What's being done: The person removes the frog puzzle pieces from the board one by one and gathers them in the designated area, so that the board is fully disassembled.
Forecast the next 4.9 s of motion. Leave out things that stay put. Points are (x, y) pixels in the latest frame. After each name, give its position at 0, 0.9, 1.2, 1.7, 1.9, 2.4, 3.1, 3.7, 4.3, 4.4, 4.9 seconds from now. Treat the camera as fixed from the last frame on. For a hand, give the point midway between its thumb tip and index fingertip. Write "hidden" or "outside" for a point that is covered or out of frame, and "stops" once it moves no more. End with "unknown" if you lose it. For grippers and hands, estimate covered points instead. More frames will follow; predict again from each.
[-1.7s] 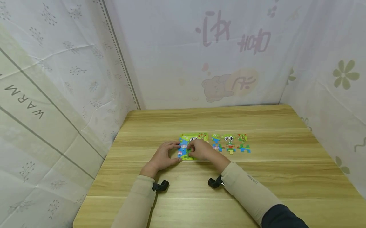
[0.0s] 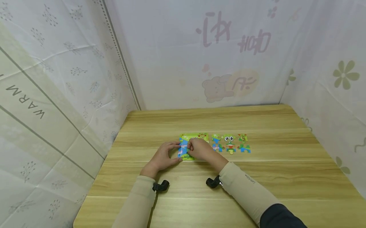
blue and green corner puzzle piece with lotus: (184, 155) (187, 154) (192, 154) (202, 154) (207, 154) (215, 156) (218, 160) (218, 160) (219, 160) (219, 160) (218, 163)
right hand: (184, 152) (188, 152) (193, 153) (204, 152) (208, 153) (215, 155) stops

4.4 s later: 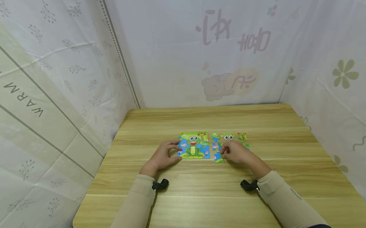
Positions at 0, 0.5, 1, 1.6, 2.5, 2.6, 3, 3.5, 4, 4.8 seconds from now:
right hand: (219, 157) (217, 155) (205, 152) (193, 152) (191, 154) (191, 154) (192, 154) (192, 153) (193, 153) (193, 151)

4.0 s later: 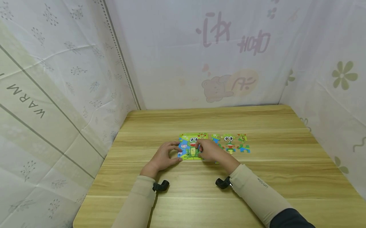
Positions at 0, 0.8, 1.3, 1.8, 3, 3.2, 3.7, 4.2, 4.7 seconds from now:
green frog belly puzzle piece: (193, 155) (194, 153) (198, 153) (208, 152) (230, 154) (231, 155) (232, 157) stops
right hand: (193, 154) (194, 152) (199, 153) (209, 152) (231, 155) (233, 155) (234, 158) stops

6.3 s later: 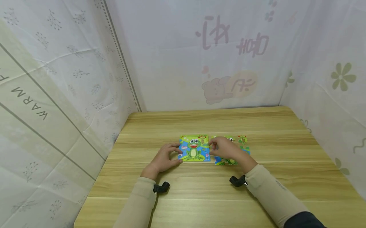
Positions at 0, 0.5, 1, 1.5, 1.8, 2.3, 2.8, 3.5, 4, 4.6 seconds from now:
blue corner puzzle piece with frog foot: (205, 157) (205, 157) (205, 157) (205, 157) (205, 157) (204, 157) (204, 156) (207, 153) (215, 153) (228, 154)
right hand: (205, 151) (201, 154) (201, 155) (201, 157) (202, 157) (202, 156) (202, 154) (207, 151) (216, 150) (228, 151)

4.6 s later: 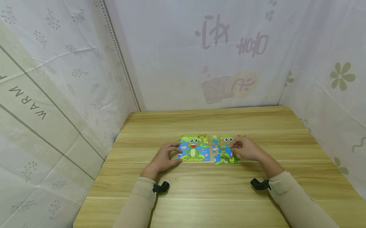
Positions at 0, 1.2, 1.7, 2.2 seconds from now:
blue corner puzzle piece with frog foot: (228, 153) (245, 158) (248, 160) (248, 160)
right hand: (228, 150) (247, 155) stops

